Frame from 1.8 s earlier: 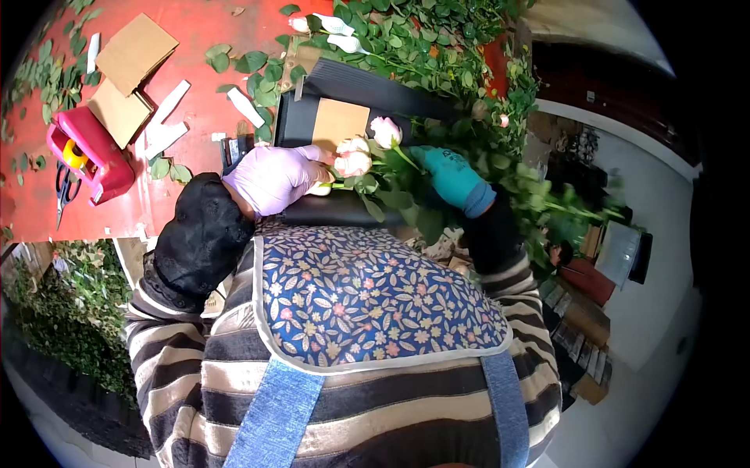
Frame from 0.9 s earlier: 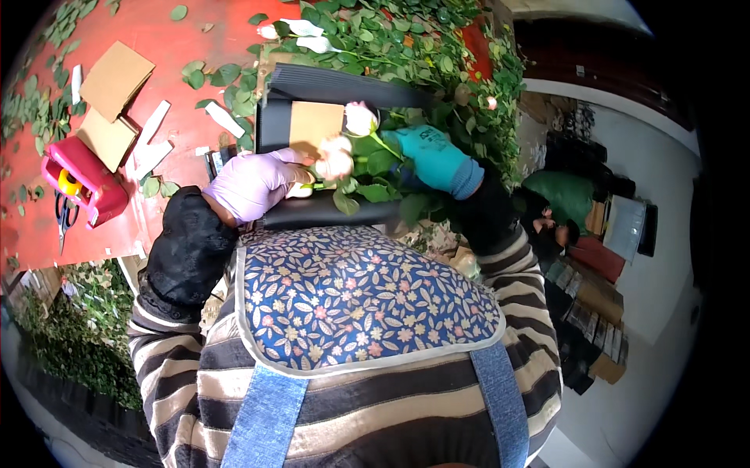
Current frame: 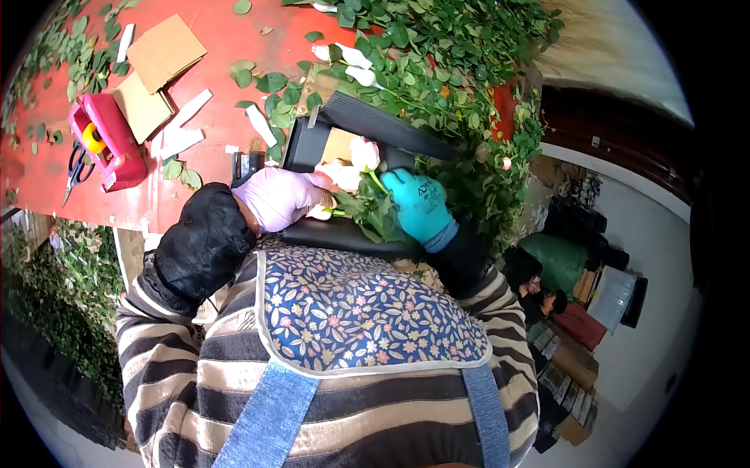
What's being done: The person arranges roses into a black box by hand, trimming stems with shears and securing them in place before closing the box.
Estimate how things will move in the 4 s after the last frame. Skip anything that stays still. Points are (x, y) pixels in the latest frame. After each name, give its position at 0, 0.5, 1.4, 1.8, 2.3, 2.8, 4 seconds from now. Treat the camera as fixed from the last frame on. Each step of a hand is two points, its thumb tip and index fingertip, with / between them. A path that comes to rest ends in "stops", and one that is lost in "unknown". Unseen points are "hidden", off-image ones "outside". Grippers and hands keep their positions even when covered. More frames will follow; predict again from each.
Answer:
bunch of pink roses: (377, 197) (390, 195) (369, 185) (371, 182) (407, 194) (370, 181) (384, 182)
left hand: (310, 206)/(332, 204) (323, 195)/(333, 175) (312, 199)/(331, 187) (315, 196)/(338, 176) (319, 197)/(344, 176) (314, 198)/(339, 176) (302, 172)/(328, 154)
right hand: (397, 197)/(387, 179) (396, 200)/(387, 176) (384, 179)/(370, 158) (391, 183)/(376, 154) (628, 240)/(636, 216) (398, 165)/(370, 141) (439, 192)/(438, 177)

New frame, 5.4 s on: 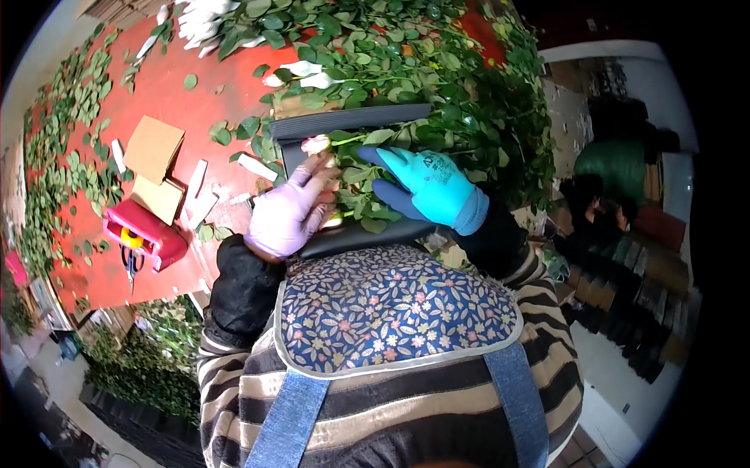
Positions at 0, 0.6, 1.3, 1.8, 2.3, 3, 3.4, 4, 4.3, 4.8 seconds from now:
bunch of pink roses: (363, 178) (358, 182) (348, 185) (352, 183) (349, 173) (345, 176) (344, 172) (350, 169) (352, 175) (354, 182)
left hand: (315, 203)/(331, 171) (298, 191)/(301, 166) (296, 189)/(296, 159) (293, 197)/(291, 169) (334, 193)/(312, 165) (311, 199)/(308, 180) (319, 221)/(335, 205) (319, 226)/(335, 207) (314, 221)/(321, 189) (325, 230)/(338, 194)
right hand: (383, 188)/(369, 148) (370, 192)/(349, 142) (363, 192)/(340, 150) (380, 186)/(351, 156) (362, 192)/(357, 184) (368, 192)/(354, 186) (363, 191)/(356, 187) (350, 179)/(341, 172) (348, 181)/(337, 172) (362, 173)/(342, 158)

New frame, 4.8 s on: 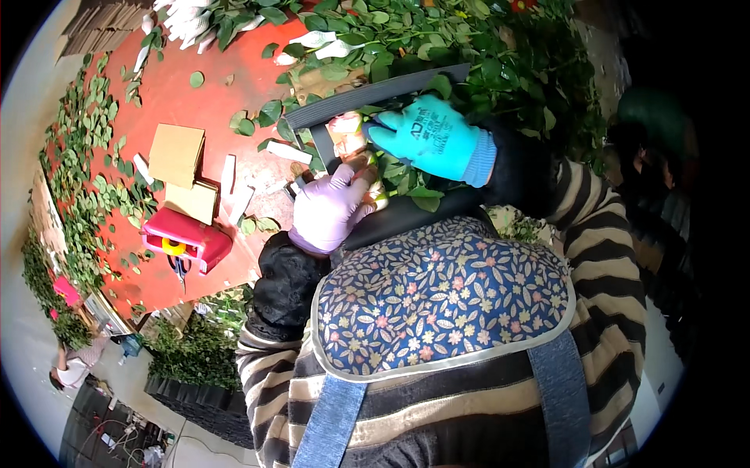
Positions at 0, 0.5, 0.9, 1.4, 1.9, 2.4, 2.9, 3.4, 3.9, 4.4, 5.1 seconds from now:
bunch of pink roses: (387, 158) (383, 160) (385, 163) (388, 158) (392, 156) (386, 157) (386, 139) (386, 125) (386, 125) (386, 125) (372, 125)
black corrugated wrapping sheet: (389, 166) (389, 166) (389, 166) (389, 166) (389, 166) (389, 166) (389, 166) (377, 175) (392, 183) (388, 176) (385, 175)
left hand: (366, 208)/(373, 170) (370, 202)/(373, 168) (369, 200)/(374, 171) (374, 202)/(371, 148) (371, 195)/(369, 147) (366, 201)/(365, 148) (355, 190)/(351, 136) (282, 178)/(277, 147) (322, 214)/(322, 189) (327, 240)/(334, 196) (333, 154)/(335, 138)
right hand: (394, 144)/(371, 132) (391, 139)/(369, 124) (391, 133)/(374, 122) (405, 136)/(379, 123) (408, 133)/(374, 118) (391, 135)/(368, 124) (411, 138)/(389, 115) (469, 171)/(459, 143) (484, 158)/(471, 133) (480, 139)/(459, 111) (401, 152)/(393, 127)

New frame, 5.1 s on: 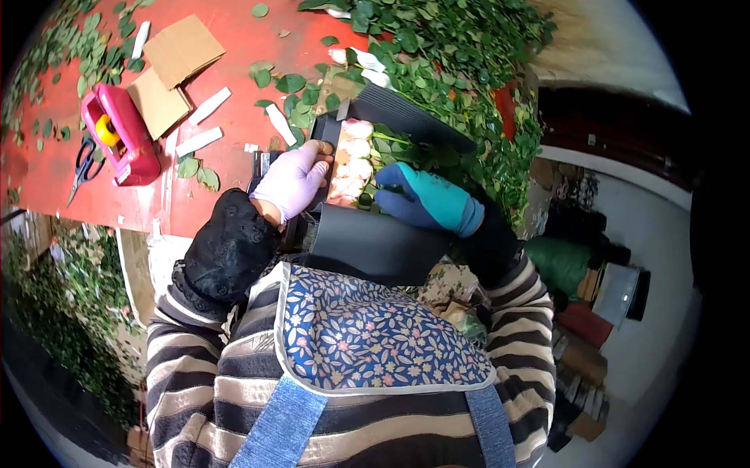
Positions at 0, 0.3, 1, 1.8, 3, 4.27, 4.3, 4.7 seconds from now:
bunch of pink roses: (389, 170) (389, 173) (384, 174) (390, 179) (409, 188) (443, 196) stops
left hand: (321, 163)/(329, 151) (326, 166)/(330, 154) (316, 185)/(322, 163) (329, 188)/(351, 179) (325, 200)/(338, 182) (299, 177)/(331, 152) (289, 184)/(323, 154) (317, 239)/(339, 184)
right hand: (384, 202)/(387, 178) (382, 207)/(384, 187) (378, 188)/(387, 181) (367, 246)/(365, 223) (374, 187)/(374, 167) (436, 218)/(433, 194) (436, 219)/(432, 195) (442, 190)/(431, 171)

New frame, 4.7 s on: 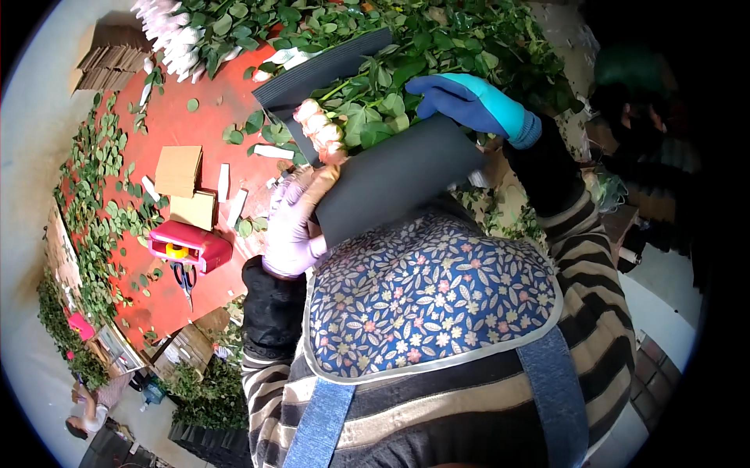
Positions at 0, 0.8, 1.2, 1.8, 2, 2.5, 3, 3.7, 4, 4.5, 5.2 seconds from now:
black corrugated wrapping sheet: (387, 170) (373, 160) (365, 167) (356, 165) (364, 167) (354, 172) (341, 183) (361, 167) (360, 127) stops
brown cardboard piece: (178, 171) (178, 171) (178, 171) (181, 173) (169, 189) (349, 149) (347, 144) (341, 146) (340, 133) (347, 150) (344, 163)
left hand: (346, 228)/(328, 172) (321, 146)/(314, 166) (225, 174)/(206, 184) (185, 177)/(172, 185) (180, 200)/(175, 195) (350, 159)/(341, 162) (353, 154)/(335, 156) (357, 171)/(324, 123) (338, 147)/(318, 118) (337, 149)/(311, 126) (336, 176)/(314, 144)
right hand: (431, 93)/(411, 84) (368, 156)/(345, 120) (367, 159)/(341, 120) (366, 155)/(339, 118) (364, 157)/(339, 120) (380, 135)/(363, 111) (373, 176)/(333, 129) (370, 172)/(341, 128) (395, 203)/(364, 167) (352, 100)/(314, 90) (253, 25)/(244, 23)

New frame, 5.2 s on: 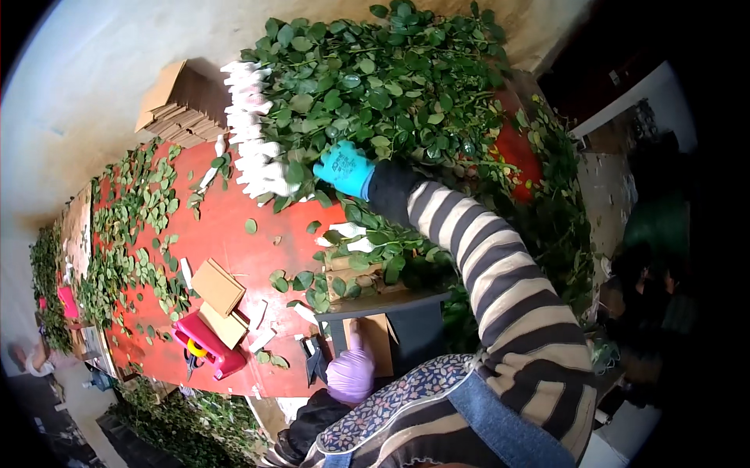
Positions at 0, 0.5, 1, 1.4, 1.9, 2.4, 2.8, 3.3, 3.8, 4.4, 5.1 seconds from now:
brown cardboard piece: (368, 344) (372, 355) (373, 362) (374, 370) (373, 378) (373, 380) (372, 379) (369, 379) (368, 374) (365, 381) (360, 386)
bunch of roses in white net sleeves: (322, 173) (337, 194) (324, 161) (312, 149) (300, 143) (296, 135) (315, 171) (307, 173) (360, 132) (367, 240) (496, 165)
left hand: (357, 345)/(350, 318) (363, 353)/(351, 327) (370, 362)/(355, 332) (368, 366)/(356, 338) (370, 373)/(355, 346) (371, 373)/(357, 348) (372, 372)/(355, 347) (371, 370)/(354, 346) (370, 364)/(353, 342) (364, 372)/(347, 344) (367, 370)/(353, 352)
right hand: (335, 176)/(328, 168) (348, 193)/(336, 184) (341, 160)/(322, 146) (327, 143)/(323, 138) (308, 134)/(290, 118) (310, 133)/(293, 113) (322, 160)/(311, 154) (328, 160)/(306, 147) (371, 94)/(354, 94) (376, 224)/(350, 218) (449, 104)/(423, 95)

